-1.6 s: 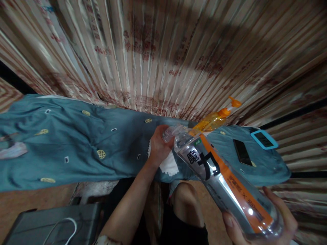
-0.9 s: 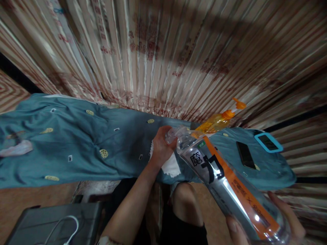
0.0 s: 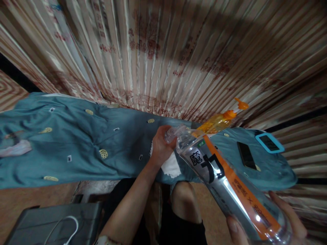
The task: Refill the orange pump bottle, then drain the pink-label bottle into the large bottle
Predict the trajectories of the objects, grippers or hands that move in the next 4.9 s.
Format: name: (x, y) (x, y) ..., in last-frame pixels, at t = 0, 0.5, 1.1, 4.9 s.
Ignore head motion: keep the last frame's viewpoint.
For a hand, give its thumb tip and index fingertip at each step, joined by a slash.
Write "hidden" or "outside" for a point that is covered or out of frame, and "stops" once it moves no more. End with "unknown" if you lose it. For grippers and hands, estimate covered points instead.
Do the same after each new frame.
right hand: (222, 211)/(285, 198) (226, 212)/(298, 204) (219, 208)/(286, 194) (223, 212)/(281, 202)

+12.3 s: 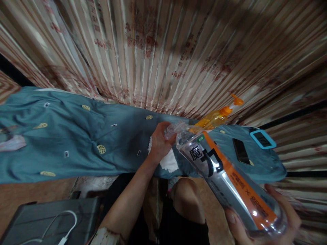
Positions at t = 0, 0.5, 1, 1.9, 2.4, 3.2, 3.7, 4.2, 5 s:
right hand: (221, 203)/(275, 189) (219, 205)/(282, 193) unknown

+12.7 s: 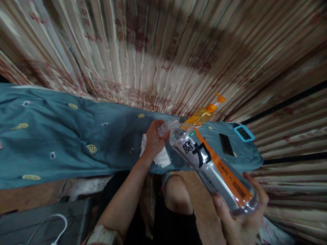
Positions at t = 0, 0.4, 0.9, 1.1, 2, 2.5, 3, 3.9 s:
large clear bottle with orange and silver label: (214, 169) (215, 169) (215, 168) (215, 168) (214, 169) (213, 168) (211, 167) (208, 163)
left hand: (171, 130)/(164, 124) (171, 130)/(164, 124) (170, 131)/(164, 124) (170, 131)/(163, 124) (169, 131)/(163, 124) (169, 131)/(162, 124) (169, 131)/(160, 119) (172, 121)/(173, 115)
right hand: (209, 193)/(247, 176) (208, 195)/(250, 176) (208, 194)/(250, 175) (211, 194)/(250, 176) (209, 194)/(249, 175) (210, 191)/(248, 173) (209, 190)/(244, 171) (208, 186)/(238, 166)

